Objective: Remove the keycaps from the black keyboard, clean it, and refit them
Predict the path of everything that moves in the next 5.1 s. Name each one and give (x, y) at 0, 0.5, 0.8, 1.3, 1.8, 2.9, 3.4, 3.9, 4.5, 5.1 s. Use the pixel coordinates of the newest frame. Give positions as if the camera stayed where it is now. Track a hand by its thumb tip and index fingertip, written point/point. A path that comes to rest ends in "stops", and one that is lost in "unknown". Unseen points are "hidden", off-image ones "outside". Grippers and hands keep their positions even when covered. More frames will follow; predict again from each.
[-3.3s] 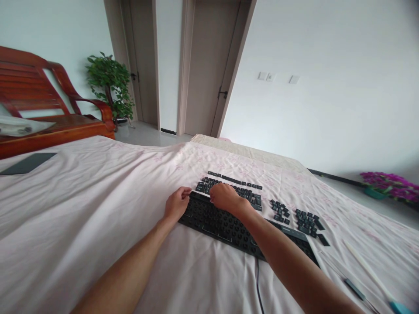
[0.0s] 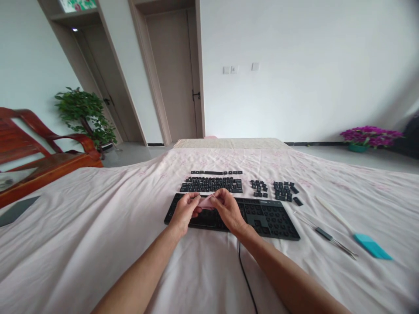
pink cleaning cloth: (207, 202) (214, 205) (206, 211) (200, 209) (200, 211) (196, 203) (198, 205) (209, 212) (204, 201) (204, 199)
left hand: (200, 195)/(199, 195) (208, 200)/(205, 197) (206, 200)/(204, 196) (200, 201)/(199, 197) (201, 204)/(201, 203) (198, 200)/(198, 200) (204, 208)/(204, 206) (212, 215)/(215, 216) (205, 202)/(206, 202) (210, 203)/(207, 203)
right hand: (214, 197)/(215, 199) (218, 194)/(220, 196) (212, 202)/(213, 197) (216, 210)/(212, 191) (218, 209)/(213, 190) (218, 209)/(207, 207) (225, 204)/(215, 199) stops

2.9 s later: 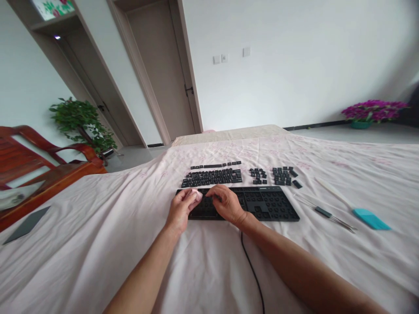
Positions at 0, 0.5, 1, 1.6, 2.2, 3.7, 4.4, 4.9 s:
pink cleaning cloth: (196, 196) (198, 198) (210, 203) (204, 193) (204, 192) (216, 206) (201, 209) (188, 210)
left hand: (197, 193)/(198, 193) (205, 200)/(204, 198) (213, 206)/(215, 206) (205, 195)/(206, 194) (210, 195)/(208, 195) (222, 206)/(221, 208) (204, 212)/(205, 214) (190, 210)/(193, 214)
right hand: (218, 200)/(207, 198) (225, 194)/(215, 191) stops

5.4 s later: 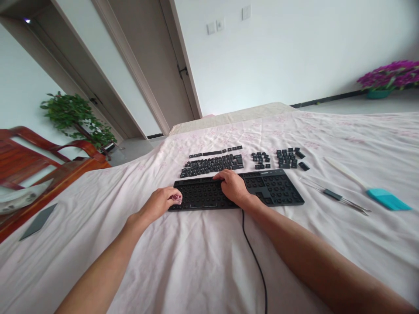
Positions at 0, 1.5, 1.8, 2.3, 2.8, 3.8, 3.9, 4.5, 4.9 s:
pink cleaning cloth: (177, 198) (178, 205) (180, 186) (190, 185) (209, 175) (214, 200) (210, 203) (227, 195) (250, 193)
left hand: (180, 201)/(181, 202) (185, 204)/(180, 209) (186, 187)/(185, 189) (196, 185)/(192, 183) (204, 183)/(203, 179) (191, 190)/(188, 186) stops
right hand: (226, 183)/(215, 179) (225, 183)/(214, 180) (225, 183)/(214, 180) (216, 182)/(209, 182) (212, 169)/(211, 173) (217, 198)/(213, 202) (214, 200)/(210, 203) (230, 194)/(229, 197) (253, 190)/(252, 194)

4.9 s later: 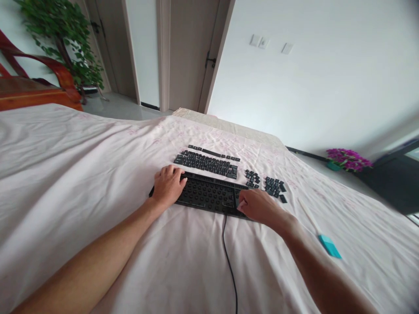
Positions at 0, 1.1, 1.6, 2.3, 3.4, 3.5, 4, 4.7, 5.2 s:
pink cleaning cloth: (242, 205) (251, 198) (257, 213) hidden hidden hidden hidden hidden hidden
right hand: (245, 203)/(243, 206) (254, 196)/(250, 200) (262, 213)/(257, 218) (255, 210)/(248, 216) (267, 207)/(259, 210) (266, 207)/(258, 210) (273, 209)/(265, 214) (278, 206)/(268, 210) (273, 198)/(264, 202)

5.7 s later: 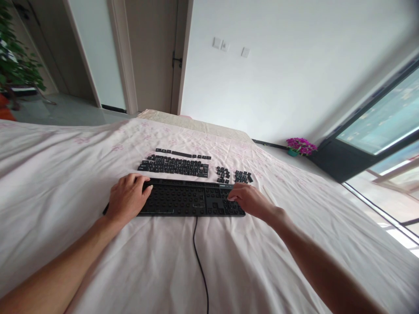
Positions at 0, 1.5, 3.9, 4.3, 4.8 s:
pink cleaning cloth: hidden (207, 210) (292, 225) stops
left hand: (150, 186)/(148, 181) (199, 196)/(198, 198) unknown
right hand: (239, 197)/(231, 202) (210, 188)/(211, 211) (243, 208)/(243, 199) (243, 211)/(243, 201) (235, 174)/(229, 173)

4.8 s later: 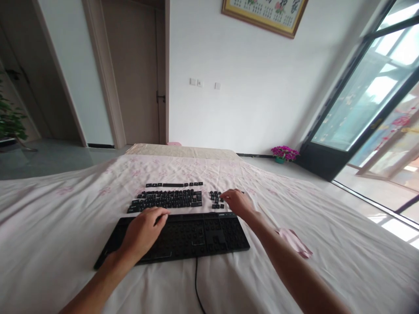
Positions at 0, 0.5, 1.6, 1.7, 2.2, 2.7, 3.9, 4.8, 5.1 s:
small black keycap: hidden hidden (198, 191) (188, 198) (177, 212) (176, 212) hidden hidden hidden
left hand: (164, 215)/(168, 214) (174, 222)/(180, 218) (176, 218)/(179, 204) (178, 217)/(178, 202) (176, 213)/(176, 209) (175, 214)/(177, 210) (177, 223)/(182, 214) stops
right hand: (226, 198)/(221, 198) (217, 190)/(210, 190) (199, 194)/(196, 190) (189, 201)/(188, 196) (178, 210)/(179, 209) (180, 211)/(180, 216) (208, 213)/(205, 215) (208, 215)/(205, 218) (211, 220)/(204, 214)

